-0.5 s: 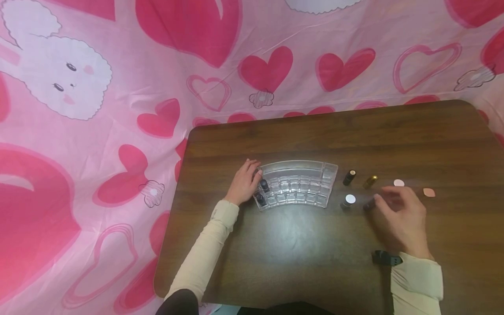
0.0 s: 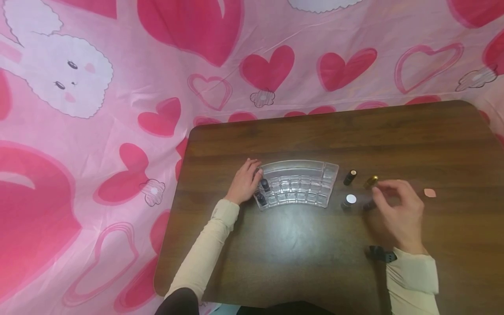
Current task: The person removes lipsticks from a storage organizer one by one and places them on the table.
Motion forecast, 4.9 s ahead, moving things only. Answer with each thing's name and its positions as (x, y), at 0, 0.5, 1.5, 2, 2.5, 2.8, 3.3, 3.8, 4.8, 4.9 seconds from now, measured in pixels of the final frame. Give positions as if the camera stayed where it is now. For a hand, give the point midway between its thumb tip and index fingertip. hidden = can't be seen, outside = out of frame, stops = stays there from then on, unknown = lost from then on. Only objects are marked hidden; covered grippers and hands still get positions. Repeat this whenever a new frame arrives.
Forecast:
right hand: (381, 188) (342, 190) (284, 191) (271, 186) (266, 185) stops

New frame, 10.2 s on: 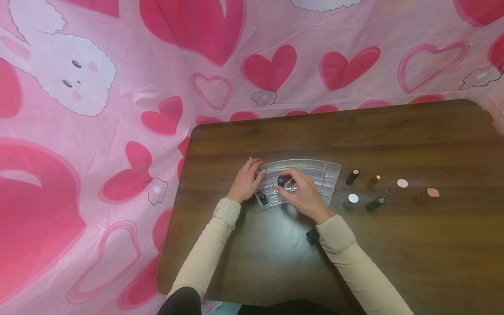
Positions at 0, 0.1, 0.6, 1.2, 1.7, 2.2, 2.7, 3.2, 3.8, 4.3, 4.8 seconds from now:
black lipstick with plain cap: (282, 181) (284, 181) (289, 181) (301, 179) (309, 178) (317, 177) (324, 176) (329, 176) (341, 176) (354, 177) (368, 178)
right hand: (279, 183) (280, 183) (287, 183) (298, 181) (307, 180) (316, 179) (321, 179) (327, 178) (340, 177) (355, 178) (371, 179)

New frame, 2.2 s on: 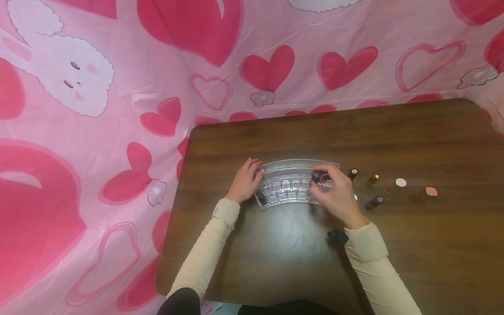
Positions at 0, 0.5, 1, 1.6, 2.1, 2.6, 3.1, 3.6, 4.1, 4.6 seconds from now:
black lipstick with plain cap: (316, 177) (323, 176) (327, 176) (339, 176) (353, 176) (367, 177) (374, 180) (384, 180) (391, 183) (397, 185)
right hand: (315, 179) (320, 178) (326, 177) (339, 176) (354, 177) (369, 179) (376, 181) (386, 183) (393, 185) (401, 186)

